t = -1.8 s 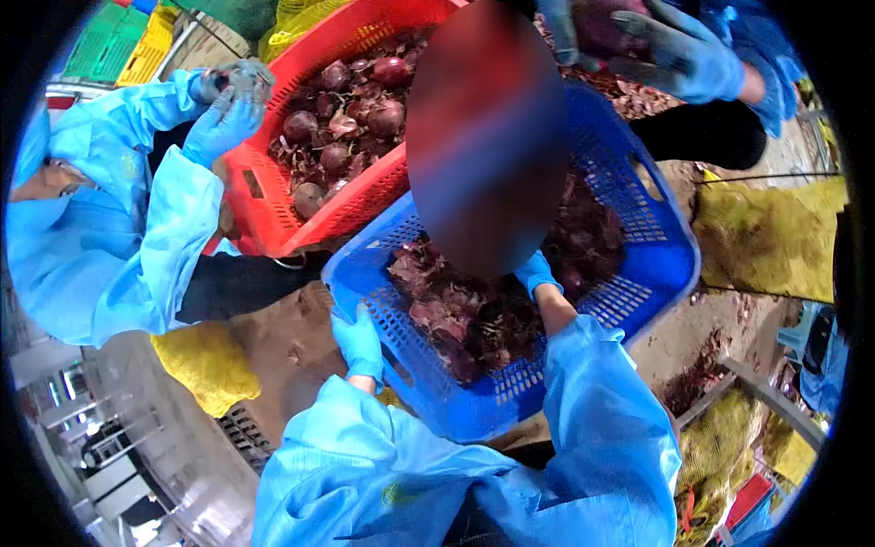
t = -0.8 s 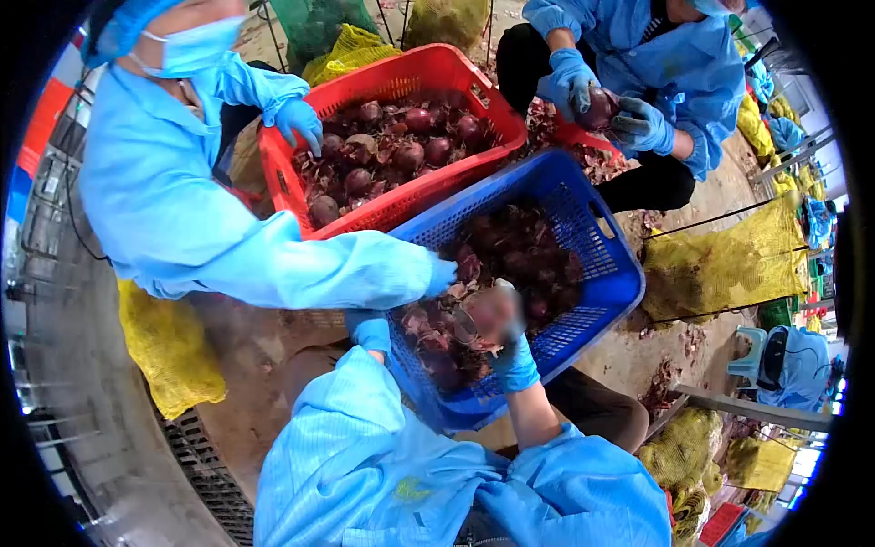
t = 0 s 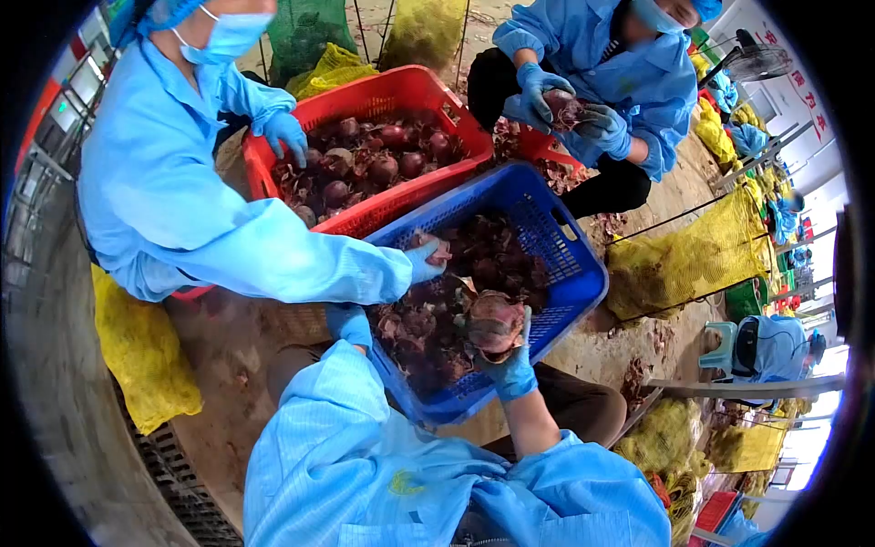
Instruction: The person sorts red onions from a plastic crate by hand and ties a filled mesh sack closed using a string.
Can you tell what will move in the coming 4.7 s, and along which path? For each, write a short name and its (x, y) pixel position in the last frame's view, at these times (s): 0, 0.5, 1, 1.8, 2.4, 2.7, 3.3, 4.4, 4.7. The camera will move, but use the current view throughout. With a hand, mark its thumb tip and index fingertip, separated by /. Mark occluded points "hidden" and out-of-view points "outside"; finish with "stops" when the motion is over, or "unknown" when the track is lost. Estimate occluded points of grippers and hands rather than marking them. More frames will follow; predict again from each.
red onion with loose skin: (495, 323) (491, 307) (487, 317) (493, 283) (575, 314) (801, 265) hidden hidden hidden
red onion: hidden hidden hidden hidden hidden hidden hidden (460, 289) (615, 318)
left hand: (346, 298)/(339, 298) (346, 297)/(340, 295) (345, 298)/(333, 295) (347, 296)/(331, 291) (350, 287)/(336, 280) (352, 283)/(337, 276) (349, 298)/(333, 292) (348, 303)/(339, 295) (351, 310)/(321, 296)
right hand: (526, 307)/(488, 298) (521, 303)/(485, 285) (521, 306)/(489, 286) (479, 309)/(511, 260) (596, 315)/(590, 298) (791, 258)/(807, 270) (448, 351)/(438, 345) (467, 282)/(457, 277) (632, 323)/(616, 304)

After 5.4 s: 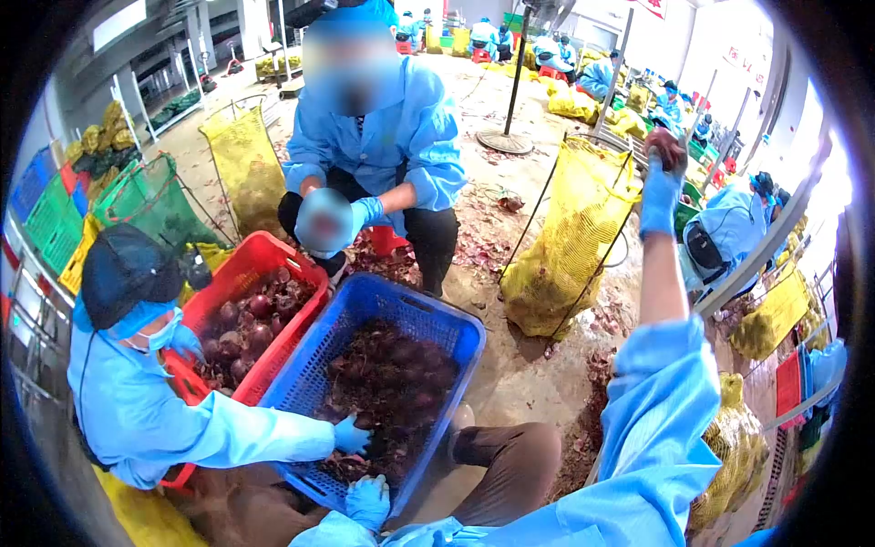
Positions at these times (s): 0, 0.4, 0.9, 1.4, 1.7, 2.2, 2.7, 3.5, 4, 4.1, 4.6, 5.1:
red onion with ragged peel: hidden hidden hidden hidden hidden hidden hidden hidden (446, 358) (433, 353) (381, 374) (324, 439)
left hand: (387, 486)/(382, 479) (386, 487)/(382, 478) (393, 497)/(391, 484) (378, 471)/(377, 466) (420, 436)/(411, 443) (521, 399)/(511, 392) (378, 451)/(368, 447) (291, 478)/(271, 481) (301, 474)/(293, 474) (302, 474)/(292, 475) (305, 477)/(298, 475) (296, 458)/(277, 462)
right hand: (651, 144)/(672, 133) (510, 317)/(506, 302) (430, 374)/(423, 364) (538, 357)/(533, 350) (646, 308)/(638, 301) (678, 316)/(667, 313) (547, 295)/(534, 288) (387, 445)/(388, 442) (445, 365)/(450, 351) (429, 360)/(441, 344) (381, 375)/(391, 362) (336, 453)/(329, 411)

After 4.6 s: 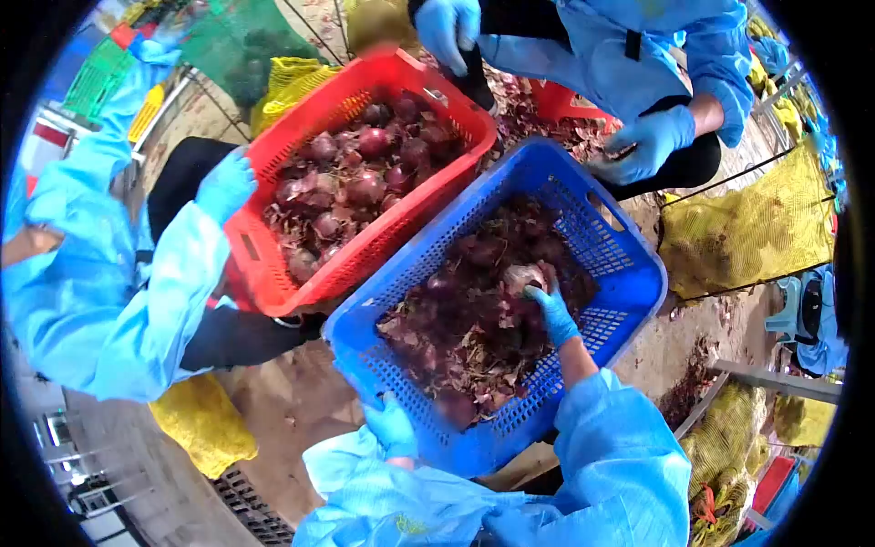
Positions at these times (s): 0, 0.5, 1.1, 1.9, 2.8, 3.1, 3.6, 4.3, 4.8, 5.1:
red onion with ragged peel: (525, 282) (460, 399) (473, 453) hidden hidden hidden hidden hidden hidden hidden
smooth red onion: hidden hidden hidden hidden (514, 315) (504, 341) (497, 402) (305, 131) hidden hidden
left hand: (387, 395)/(377, 388) (395, 395)/(361, 386) (478, 483)/(433, 434) (424, 409)/(418, 391) (419, 411)/(423, 393) (420, 411)/(421, 397) (421, 413)/(421, 399) (419, 412)/(417, 395) stops
right hand: (530, 287)/(538, 267) (474, 428)/(480, 360) (497, 451)/(480, 428) (558, 279)/(550, 263) (512, 325)/(515, 300) (534, 327)/(493, 312) (531, 406)/(498, 380) (453, 169)/(443, 143) (475, 264)/(478, 232) (472, 298)/(480, 266)

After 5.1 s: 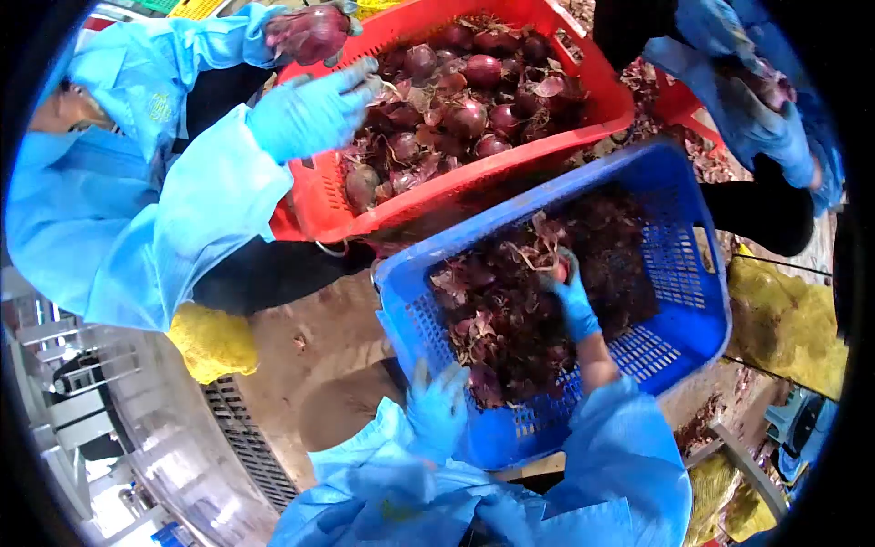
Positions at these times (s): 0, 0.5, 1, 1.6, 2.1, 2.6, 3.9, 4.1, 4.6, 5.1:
red onion with dry stalk: (552, 269) (522, 385) (520, 425) (602, 444) hidden hidden hidden hidden hidden hidden
large red onion: hidden hidden hidden hidden hidden hidden (539, 384) (528, 443) (524, 439) hidden
left hand: (459, 393)/(468, 374) (454, 395)/(461, 381) (457, 397)/(462, 382) (452, 396)/(461, 386) (447, 395)/(456, 384) (456, 398)/(466, 388) (458, 400)/(438, 372) (533, 483)/(512, 425) (513, 437)/(520, 404) (459, 395)/(442, 372)
right hand: (543, 281)/(560, 247) (566, 392)/(534, 354) (566, 443)/(542, 391) (615, 464)/(606, 419) unknown

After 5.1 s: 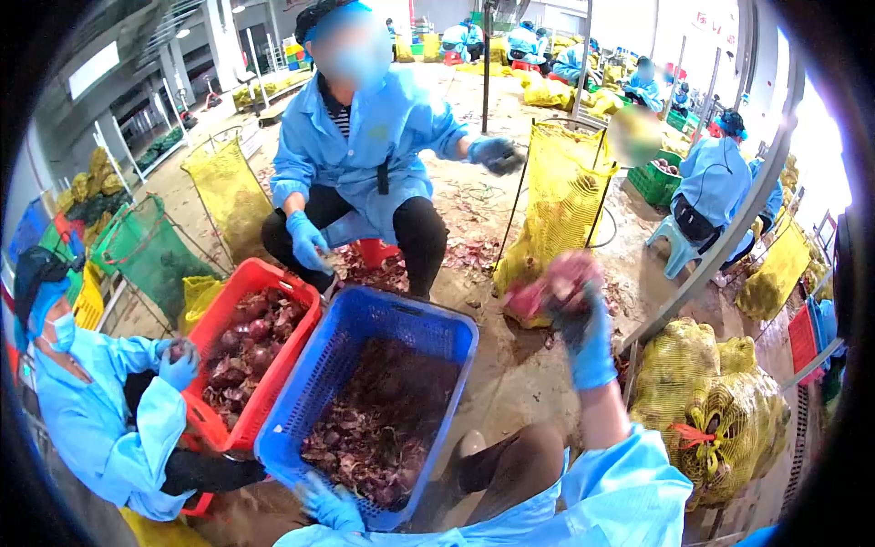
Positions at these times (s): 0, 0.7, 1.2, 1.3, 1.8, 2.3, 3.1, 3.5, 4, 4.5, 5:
glossy red onion: hidden hidden hidden hidden (362, 415) (333, 487) (345, 477) (363, 469) (407, 432) (599, 137) hidden
left hand: (339, 491)/(309, 476) (292, 476)/(267, 474) (291, 474)/(268, 473) (289, 468)/(267, 469) (291, 471)/(266, 473) (335, 506)/(309, 465) (317, 473)/(337, 463) (337, 461)/(346, 456) (368, 453)/(362, 447) (351, 493)/(345, 483) (300, 484)/(302, 486)
right hand: (596, 277)/(578, 267) (440, 371)/(433, 361) (387, 358)/(395, 354) (389, 362)/(397, 357) (363, 391)/(352, 406) (343, 466)/(327, 486) (346, 490)/(342, 457) (379, 451)/(365, 448) (421, 430)/(404, 423) (606, 134)/(609, 141) (415, 438)/(406, 429)

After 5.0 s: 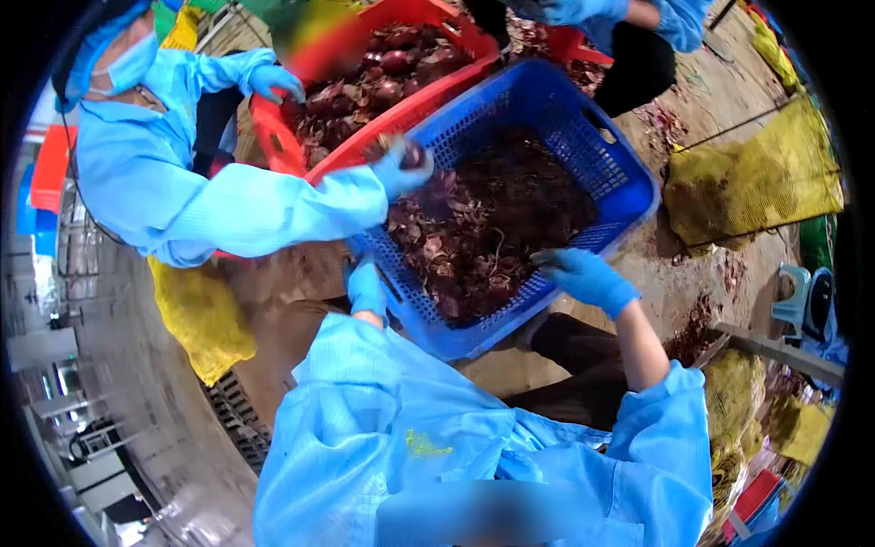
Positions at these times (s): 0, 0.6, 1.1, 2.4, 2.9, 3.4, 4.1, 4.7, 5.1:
red onion with peeling skin: hidden (442, 278) (452, 246) (708, 242) hidden hidden hidden hidden hidden
large red onion with roots: hidden hidden hidden hidden hidden hidden (431, 271) (464, 259) (533, 256)
left hand: (365, 255)/(366, 257) (368, 244)/(359, 244) (369, 243)/(358, 245) (368, 238)/(363, 237) (365, 234)/(356, 233) (368, 245)/(357, 245) stops
right hand: (546, 276)/(537, 257) (450, 306)/(430, 284) (481, 233)/(453, 230) (690, 244)/(723, 235) (747, 168)/(774, 146) (476, 288)/(478, 284) (440, 247)/(429, 262) (469, 273)/(487, 226) (524, 276)/(564, 229)

